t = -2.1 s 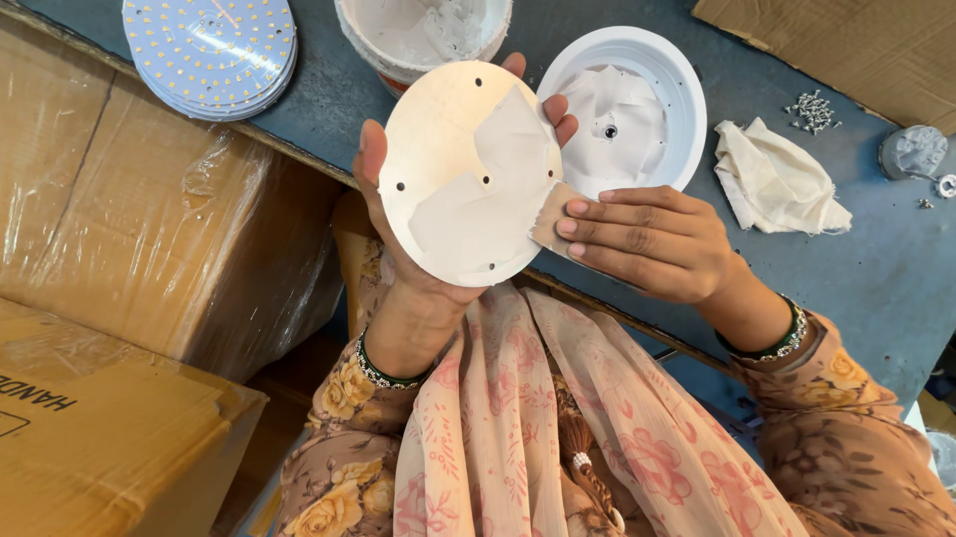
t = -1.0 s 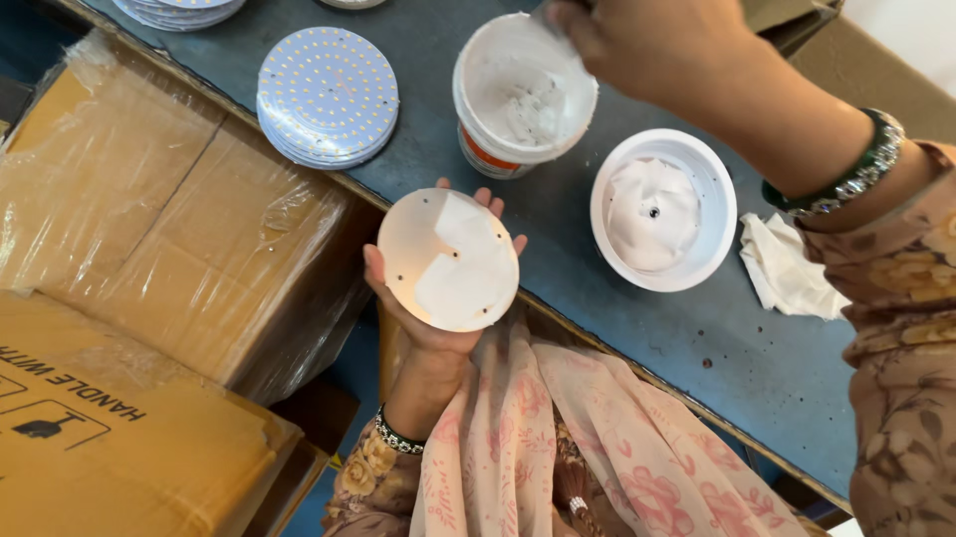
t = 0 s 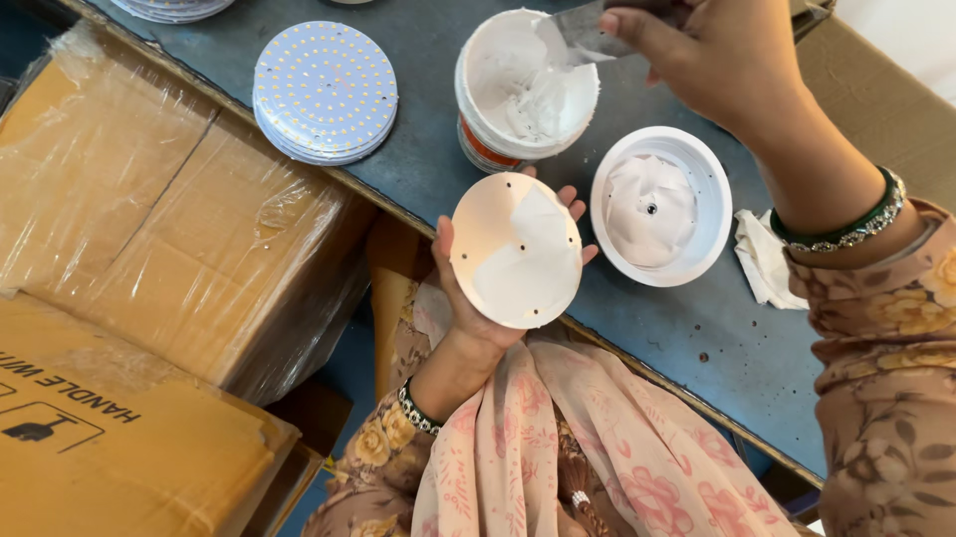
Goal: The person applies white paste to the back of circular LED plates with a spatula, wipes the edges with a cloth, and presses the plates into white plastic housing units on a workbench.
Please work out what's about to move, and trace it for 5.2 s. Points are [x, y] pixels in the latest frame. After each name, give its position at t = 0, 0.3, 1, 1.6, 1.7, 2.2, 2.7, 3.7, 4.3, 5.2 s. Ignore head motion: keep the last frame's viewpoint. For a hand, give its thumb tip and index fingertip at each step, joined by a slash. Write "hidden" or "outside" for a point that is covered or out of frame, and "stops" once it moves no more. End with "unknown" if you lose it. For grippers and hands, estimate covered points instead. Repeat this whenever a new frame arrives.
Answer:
round LED plate: [517, 249] [541, 235] [541, 241] [562, 250] [567, 251] [572, 257] [587, 261] [572, 250] [569, 239] [556, 246]
flat metal spatula: [586, 36] [624, 83] [537, 225] [623, 213] [604, 208] [649, 224] [644, 219] [619, 246] [616, 230] [563, 254]
left hand: [435, 219]/[530, 174] [462, 196]/[553, 165] [461, 213]/[557, 167] [517, 268]/[569, 165] [529, 269]/[572, 160] [561, 309]/[579, 164] [577, 325]/[582, 166] [576, 281]/[560, 166] [584, 278]/[545, 162] [502, 247]/[550, 173]
right hand: [613, 17]/[623, 13] [675, 75]/[672, 76] [564, 269]/[544, 243] [652, 232]/[647, 214] [639, 237]/[634, 219] [669, 218]/[671, 214] [660, 215]/[661, 207] [619, 242]/[618, 225] [614, 224]/[612, 205] [591, 288]/[585, 271]

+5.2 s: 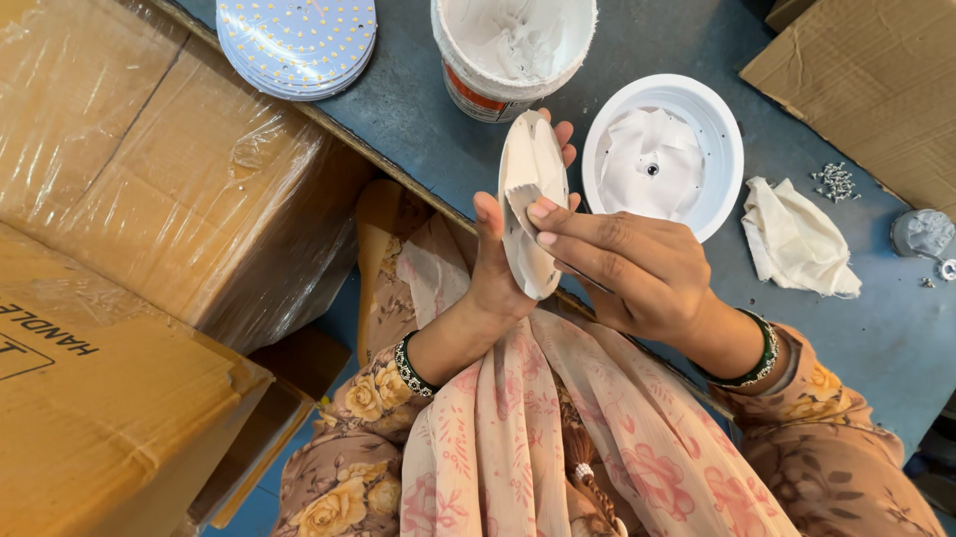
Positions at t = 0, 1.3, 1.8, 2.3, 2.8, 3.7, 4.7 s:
round LED plate: [533, 203] [533, 196] [535, 192] [528, 184] [557, 210] [562, 204] [717, 165]
flat metal spatula: [532, 210] [518, 190] [534, 198] [519, 246] [602, 163] [616, 188] [846, 204]
left hand: [468, 199]/[537, 122] [467, 190]/[538, 115] [452, 163]/[550, 111] [454, 148]/[539, 106] [488, 167]/[596, 135] [485, 179]/[594, 121] [707, 253]/[728, 106]
right hand: [562, 250]/[552, 230] [548, 230]/[540, 209] [572, 225]/[558, 211] [567, 275]/[546, 258] [649, 187]/[643, 170] [649, 210]/[651, 194] [878, 221]/[854, 222]

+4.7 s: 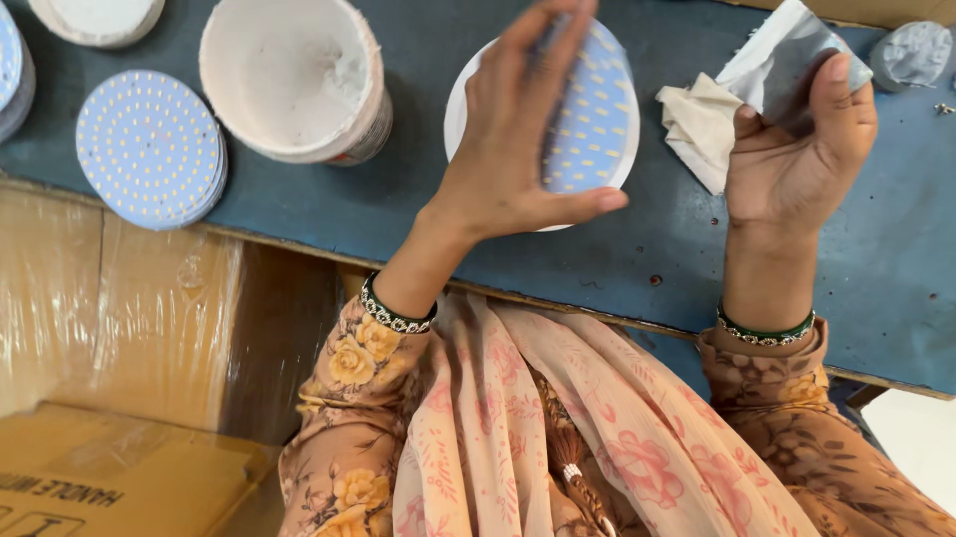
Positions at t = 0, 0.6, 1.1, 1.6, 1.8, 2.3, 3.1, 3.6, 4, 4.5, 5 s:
round LED plate: [584, 107] [542, 131] [552, 131] [222, 124] outside outside hidden hidden hidden hidden hidden
flat metal spatula: [792, 63] [781, 72] [825, 37] [797, 40] [669, 85] [667, 103] [671, 114] [680, 102] [675, 100] [647, 109] [702, 79]
white round plastic housing: [541, 127] [541, 127] [553, 129] [197, 129] outside outside hidden hidden hidden hidden hidden
left hand: [612, 205]/[570, 37] [553, 252]/[534, 147] [558, 212]/[571, 190] [179, 283]/[195, 276] outside outside unknown
right hand: [837, 68]/[810, 80] [827, 75]/[813, 84] [856, 56]/[844, 59] [812, 53]/[797, 61] [703, 74]/[686, 70] [699, 90]/[686, 90] [705, 95]/[689, 97] [711, 86]/[694, 92] [708, 86]/[694, 88] [681, 91]/[667, 87] [739, 70]/[726, 66]

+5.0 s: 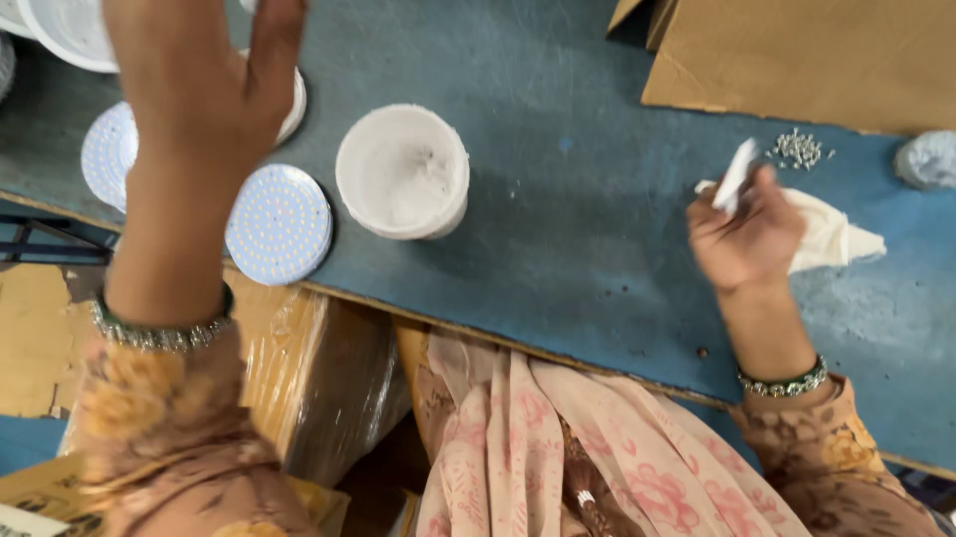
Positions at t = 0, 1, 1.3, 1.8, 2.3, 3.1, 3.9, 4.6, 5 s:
flat metal spatula: [736, 179] [795, 155] [673, 204] [597, 197] [585, 226] [607, 194] [644, 272] [646, 245] [628, 253]
white round plastic housing: [472, 45] [598, 228] [598, 228] [606, 233] [613, 233] [608, 233] [607, 232] [606, 233] [589, 239]
white paste tub: [403, 172] [388, 141] [380, 150] stops
left hand: [291, 53]/[270, 24] [471, 241]/[439, 202] [545, 186]/[542, 167] [551, 195]/[560, 172] [550, 197]/[557, 181] [550, 197]/[556, 178] [548, 198]/[555, 182] [548, 198]/[555, 182] [528, 203]/[532, 188]
right hand: [770, 173]/[757, 169] [819, 161]/[801, 157] [704, 200]/[691, 191] [628, 218]/[601, 201] [595, 254]/[575, 242] [635, 200]/[612, 196] [684, 288]/[653, 280] [695, 262]/[654, 253] [648, 267]/[626, 250]

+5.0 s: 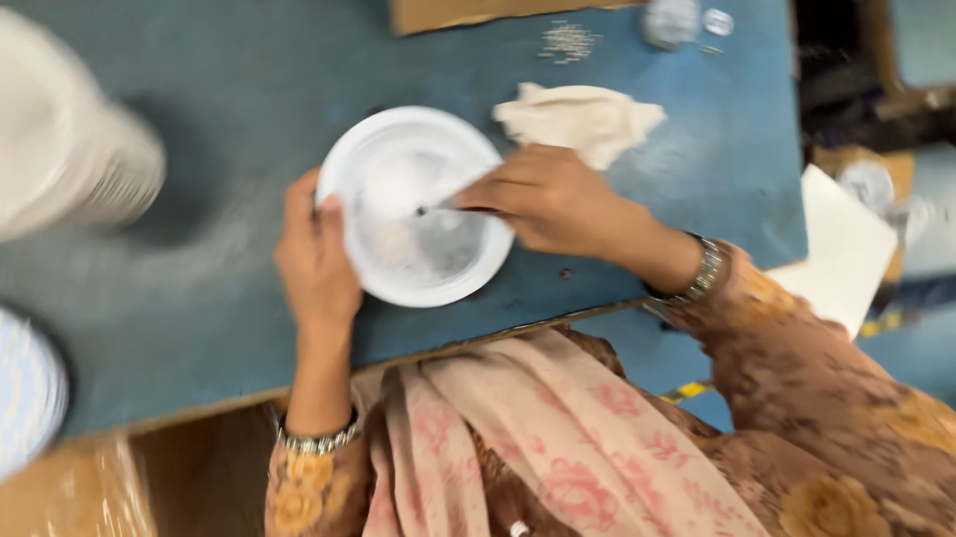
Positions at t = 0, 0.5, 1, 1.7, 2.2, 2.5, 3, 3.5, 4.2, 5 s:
flat metal spatula: [463, 206] [431, 156] [407, 153] [410, 233] [482, 230] [412, 194] [480, 239] [489, 123] [415, 139] [432, 145]
white round plastic housing: [418, 206] [425, 202] [434, 193] [435, 185] [435, 191] [431, 192] [437, 188] [421, 181] [440, 190] [439, 192]
left hand: [332, 194]/[329, 172] [338, 188]/[334, 166] [346, 172]/[353, 148] [353, 164]/[356, 144] [348, 173]/[355, 151] [346, 172]/[351, 151] [349, 174]/[354, 153] [362, 278]/[356, 284] [382, 198]/[357, 170] [384, 207]/[357, 180]
right hand: [488, 212]/[460, 204] [436, 164]/[422, 150] [416, 162]/[410, 149] [457, 238]/[420, 244] [545, 221]/[497, 240] [464, 184]/[428, 200] [521, 230]/[490, 243] [485, 126]/[468, 114] [442, 142]/[420, 137] [465, 153]/[443, 147]

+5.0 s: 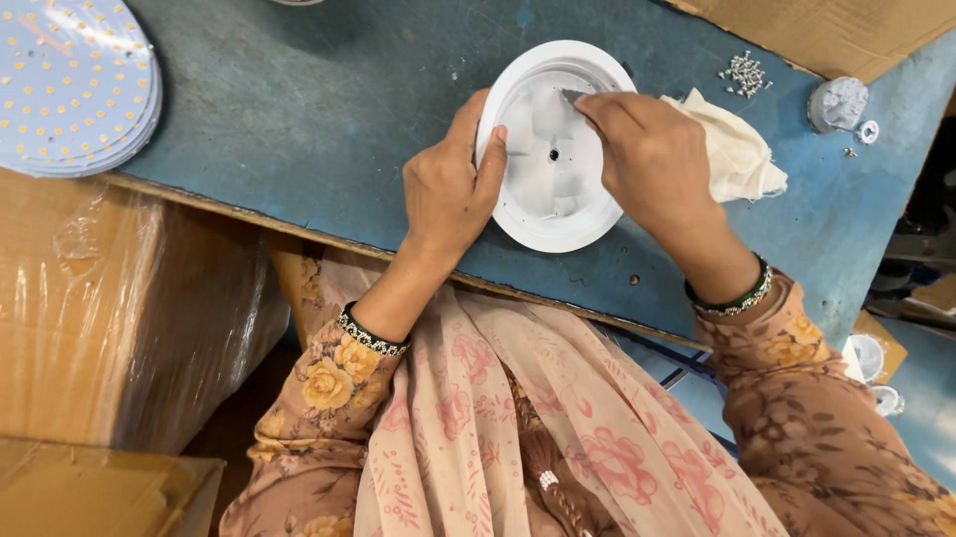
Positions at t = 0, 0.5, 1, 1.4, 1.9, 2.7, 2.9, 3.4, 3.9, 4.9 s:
flat metal spatula: [577, 100] [681, 120] [658, 70] [656, 85] [680, 83] [657, 75] [653, 71] [608, 72] [539, 105] [552, 106]
white round plastic housing: [559, 146] [562, 144] [562, 151] [562, 151] [562, 151] [562, 151] [562, 151] [531, 126] [531, 131] [510, 125]
left hand: [502, 133]/[493, 94] [501, 147]/[474, 98] [742, 504]/[802, 418] [634, 448]/[681, 356] [609, 293]/[642, 242] [451, 116]/[440, 93] [461, 119]/[447, 97] [447, 131]/[416, 84] [461, 141]/[431, 92] [455, 139]/[432, 94]
right hand: [600, 124]/[586, 107] [692, 139]/[688, 120] [674, 84]/[675, 68] [673, 97]/[675, 82] [687, 98]/[689, 79] [664, 86]/[653, 64] [659, 83]/[649, 65] [630, 82]/[623, 57] [562, 117]/[547, 97] [588, 130]/[557, 112]

